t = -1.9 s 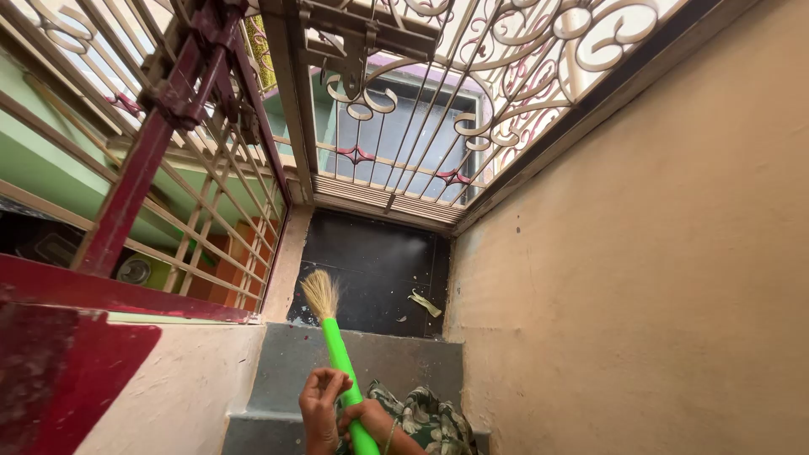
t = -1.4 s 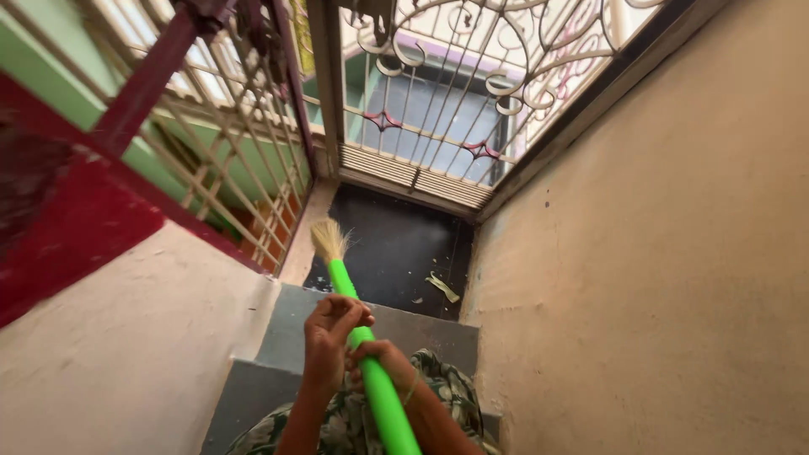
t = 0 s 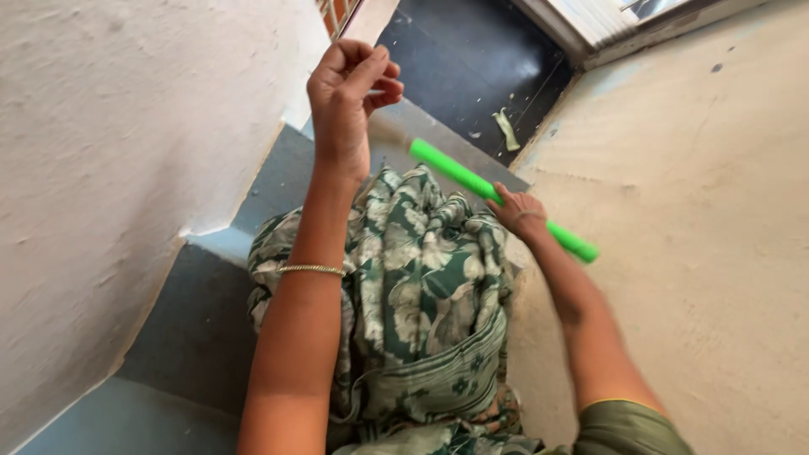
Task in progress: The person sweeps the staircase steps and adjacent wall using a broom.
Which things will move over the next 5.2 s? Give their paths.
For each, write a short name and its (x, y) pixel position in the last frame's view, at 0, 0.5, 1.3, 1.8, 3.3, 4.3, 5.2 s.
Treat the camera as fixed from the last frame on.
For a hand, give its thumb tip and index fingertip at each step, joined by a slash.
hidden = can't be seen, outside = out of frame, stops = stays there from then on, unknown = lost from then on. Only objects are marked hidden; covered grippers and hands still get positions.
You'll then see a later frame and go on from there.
grass broom with green handle: (478, 185) (520, 171) (561, 169) (614, 203) (617, 230) (616, 235) (570, 225)
left hand: (380, 54)/(379, 68) (416, 66)/(413, 78) (482, 93)/(475, 101) (506, 96)/(500, 102) (494, 87)/(488, 94) (496, 82)/(491, 89) (487, 72)/(479, 81)
right hand: (484, 205)/(496, 187) (537, 206)/(551, 196) (564, 193)/(586, 188) (612, 213)/(635, 209) (612, 251)/(637, 255) (613, 256)/(639, 260) (568, 243)/(592, 251)

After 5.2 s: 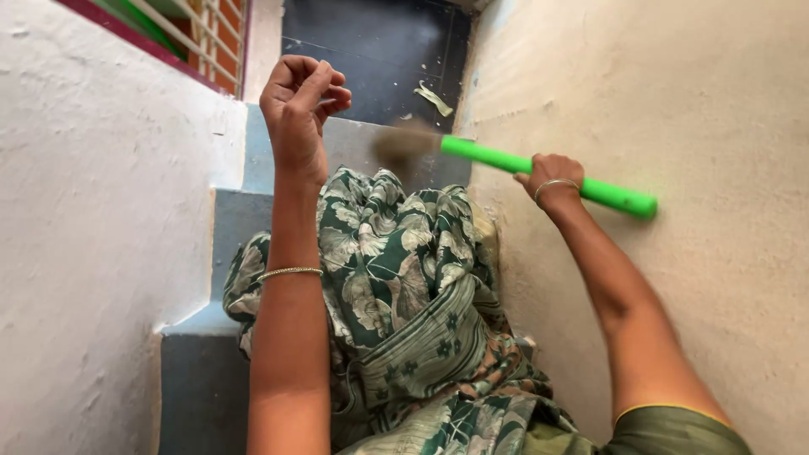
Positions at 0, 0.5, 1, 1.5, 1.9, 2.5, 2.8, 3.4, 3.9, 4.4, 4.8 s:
grass broom with green handle: (506, 162) (425, 142) (387, 109) (335, 124) (320, 79) (290, 43) (301, 39) (300, 34) (311, 25) (369, 60) (407, 130)
left hand: (323, 66)/(321, 76) (277, 67)/(278, 78) (223, 65)/(226, 74) (208, 63)/(209, 69) (216, 63)/(216, 70) (230, 69)/(230, 71) (240, 71)/(243, 74) (242, 77)/(245, 83) (262, 84)/(262, 88) (271, 84)/(270, 87) (290, 68)/(290, 74)
right hand: (511, 178)/(536, 175) (441, 156)/(458, 150) (404, 130)/(425, 121) (366, 152)/(360, 144) (344, 103)/(348, 105) (303, 97)/(304, 96) (288, 80)/(289, 79) (304, 73)/(307, 74) (290, 55)/(292, 57) (373, 104)/(374, 103) (430, 168)/(428, 159)

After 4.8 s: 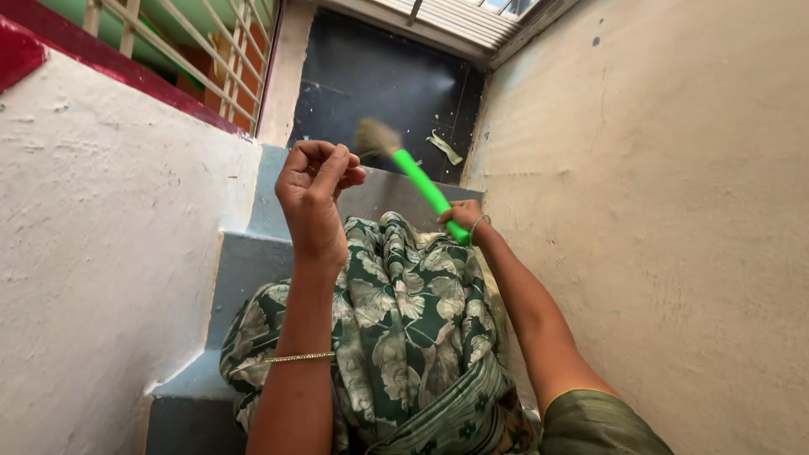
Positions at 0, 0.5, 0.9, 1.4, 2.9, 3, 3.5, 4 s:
grass broom with green handle: (421, 181) (455, 151) (406, 170) (451, 182) (441, 163) (448, 181) (461, 147) (473, 123)
pale green leaf scrap: (444, 148) (444, 148) (444, 148) (444, 148) (452, 80) (460, 81) (356, 64) (332, 80)
left hand: (339, 152)/(338, 158) (341, 147)/(340, 153) (332, 143)/(331, 148) (336, 137)/(333, 141) (346, 136)/(345, 141) (347, 138)/(346, 143) (336, 144)/(334, 147) (325, 147)/(325, 149)
right hand: (442, 221)/(439, 210) (462, 193)/(467, 190) (428, 206)/(428, 195) (430, 177)/(431, 181) (421, 201)/(416, 208) (419, 196)/(412, 210) (435, 174)/(441, 176) (458, 158)/(462, 155)

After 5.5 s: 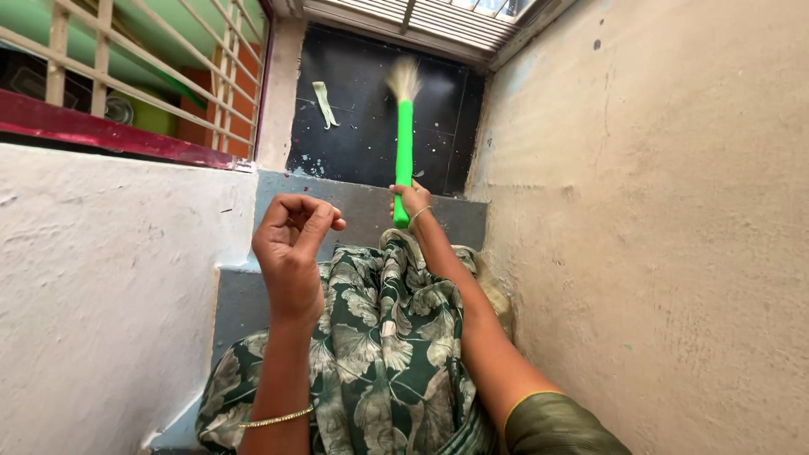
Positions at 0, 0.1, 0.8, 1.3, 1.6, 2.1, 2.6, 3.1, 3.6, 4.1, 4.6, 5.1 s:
grass broom with green handle: (404, 143) (413, 152) (412, 160) (397, 146) (391, 199) (404, 193) (430, 176) (422, 156) (388, 146) (420, 184) (405, 191) (440, 191)
pale green leaf scrap: (325, 104) (325, 104) (325, 104) (325, 104) (325, 104) (325, 104) (325, 104) (325, 104) (325, 104) (325, 104) (316, 92) (340, 65)
left hand: (325, 208)/(323, 211) (322, 207)/(321, 211) (319, 204)/(317, 208) (320, 207)/(318, 212) (328, 204)/(326, 209) (318, 202)/(317, 208) (308, 200)/(306, 204) (285, 202)/(284, 208) (275, 202)/(272, 207) (271, 202)/(270, 209) (281, 198)/(280, 204) (281, 198)/(280, 204)
right hand: (393, 189)/(396, 187) (390, 202)/(395, 203) (376, 198)/(377, 200) (392, 190)/(393, 193) (353, 200)/(344, 206) (379, 217)/(373, 227) (413, 212)/(414, 215) (419, 201)/(419, 209) (407, 185)/(400, 193) (457, 220)/(455, 204) (437, 230)/(438, 219) (510, 218)/(507, 197)

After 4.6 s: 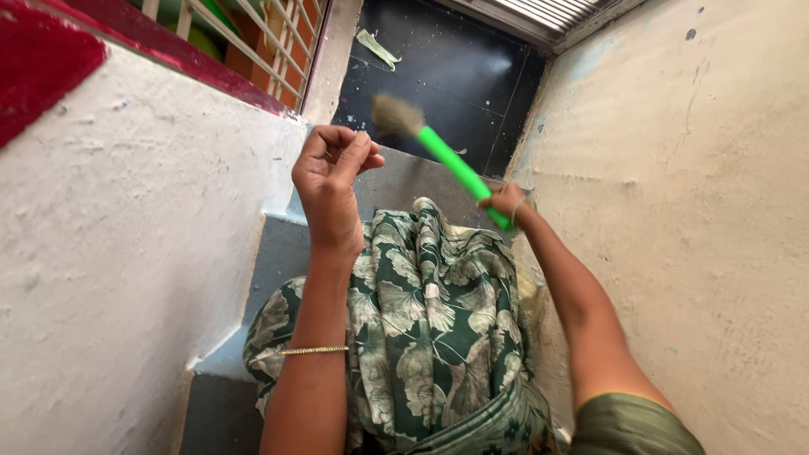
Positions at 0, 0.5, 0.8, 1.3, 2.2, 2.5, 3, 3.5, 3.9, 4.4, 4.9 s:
grass broom with green handle: (451, 162) (484, 168) (478, 106) (452, 101) (458, 152) (441, 148) (481, 86) (349, 309) (256, 166) (256, 32) (381, 38)
pale green leaf scrap: (377, 48) (409, 21) outside (396, 6) stops
left hand: (361, 135)/(359, 141) (361, 135)/(359, 141) (362, 133)/(360, 139) (352, 137)/(348, 142) (359, 141)/(356, 149) (366, 160)/(363, 168) (342, 191)/(342, 199) (321, 169)/(326, 179) (294, 172)/(302, 187) (258, 126)/(293, 135) (249, 107)/(276, 115)
right hand: (477, 206)/(479, 196) (553, 204)/(553, 183) (510, 175)/(520, 159) (478, 149)/(488, 140) (479, 211)/(489, 213) (457, 243)/(458, 240) (449, 213)/(454, 215) (394, 437)/(371, 382) (283, 248)/(278, 265) (265, 180)/(273, 198) (322, 108)/(329, 106)

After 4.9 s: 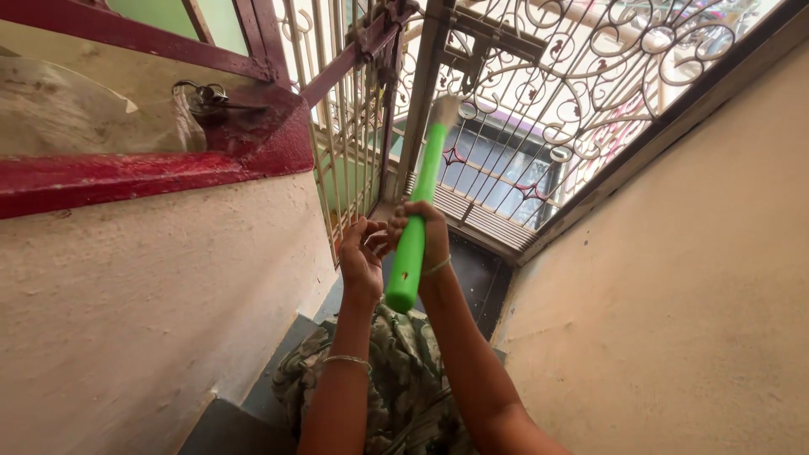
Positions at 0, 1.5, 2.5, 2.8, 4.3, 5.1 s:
grass broom with green handle: (425, 187) (355, 248) (370, 214) (385, 191) (437, 151) (439, 194)
left hand: (357, 218)/(367, 223) (324, 238)/(347, 235) (334, 213)/(342, 217) (340, 209)/(347, 212) (370, 214)/(378, 217) (368, 215)/(374, 217)
right hand: (399, 207)/(400, 209) (350, 245)/(339, 262) (372, 229)/(363, 242) (385, 194)/(373, 207) (427, 147)/(423, 155) (431, 196)/(427, 203)

